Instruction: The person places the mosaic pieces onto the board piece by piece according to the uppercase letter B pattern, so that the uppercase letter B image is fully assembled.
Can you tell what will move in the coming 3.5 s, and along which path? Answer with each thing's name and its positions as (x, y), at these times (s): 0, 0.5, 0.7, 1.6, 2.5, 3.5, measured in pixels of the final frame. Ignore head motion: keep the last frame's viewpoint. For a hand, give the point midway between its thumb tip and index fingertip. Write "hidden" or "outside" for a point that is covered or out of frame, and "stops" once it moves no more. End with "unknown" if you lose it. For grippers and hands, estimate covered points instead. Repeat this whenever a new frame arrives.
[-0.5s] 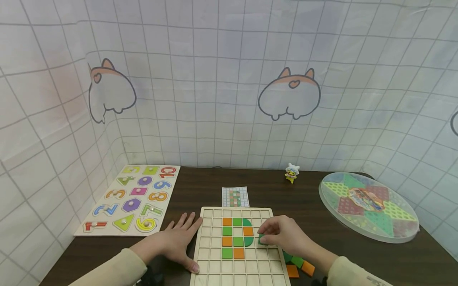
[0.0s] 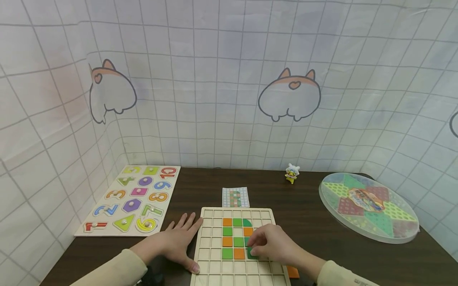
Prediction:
right hand: (248, 247) (248, 249) (248, 250) (252, 252) (267, 236) (308, 263)

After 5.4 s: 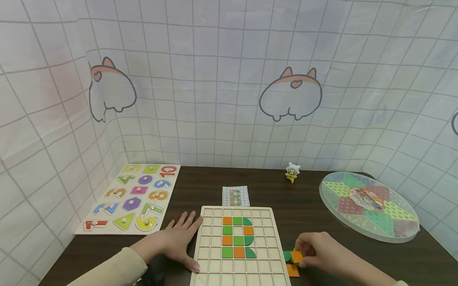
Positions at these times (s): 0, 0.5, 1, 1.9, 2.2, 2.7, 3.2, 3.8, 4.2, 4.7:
orange square tile: (297, 257) (252, 256) (232, 264) (227, 265) stops
light green square tile: (299, 250) (299, 250) (299, 250) (299, 250) (299, 250) (299, 250) (299, 250) (299, 250) (300, 251) (302, 241)
right hand: (294, 255) (252, 255) (233, 261) (227, 264) (228, 262) (229, 262) (263, 245) (296, 244) (295, 246) (298, 240)

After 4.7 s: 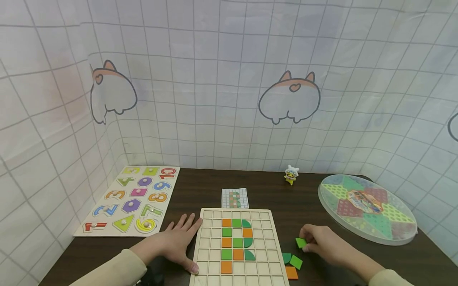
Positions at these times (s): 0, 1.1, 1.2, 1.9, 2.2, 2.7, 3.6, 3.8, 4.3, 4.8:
light green square tile: (301, 243) (231, 278) (229, 280) stops
right hand: (297, 242) (232, 277) (230, 278) (228, 279) (227, 279) (226, 278) (236, 265) (253, 256) (286, 259) (288, 269)

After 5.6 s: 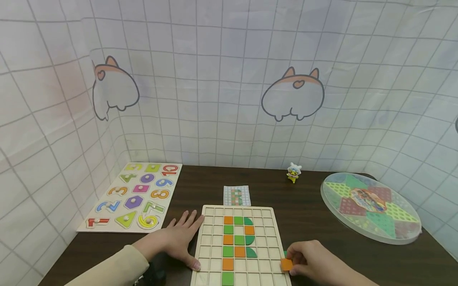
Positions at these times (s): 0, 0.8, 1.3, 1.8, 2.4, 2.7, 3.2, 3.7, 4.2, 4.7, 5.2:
orange square tile: (287, 265) (248, 273) (242, 278) stops
right hand: (284, 263) (248, 271) (243, 277) (243, 276) (240, 274) (250, 264) (285, 242) (294, 254) (296, 255) (298, 256) (293, 252)

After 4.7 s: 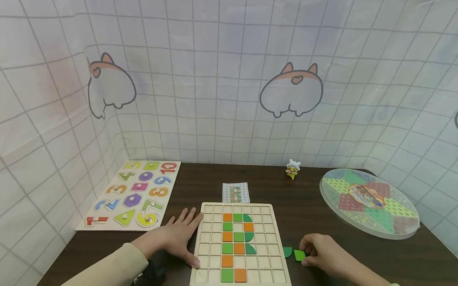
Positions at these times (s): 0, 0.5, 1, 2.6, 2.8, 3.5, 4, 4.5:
light green square tile: (300, 255) (295, 251) (261, 259) (250, 261) stops
right hand: (297, 252) (292, 249) (261, 258) (251, 258) (250, 257) (264, 247) (284, 246) (282, 252)

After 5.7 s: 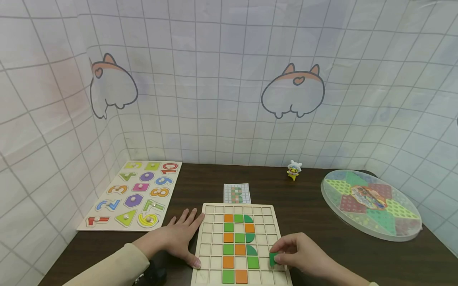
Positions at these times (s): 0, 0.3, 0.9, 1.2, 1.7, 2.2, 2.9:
dark green quarter-circle tile: (273, 259) (258, 271) (253, 276) stops
right hand: (270, 253) (258, 263) (253, 268) (253, 268) (254, 270) stops

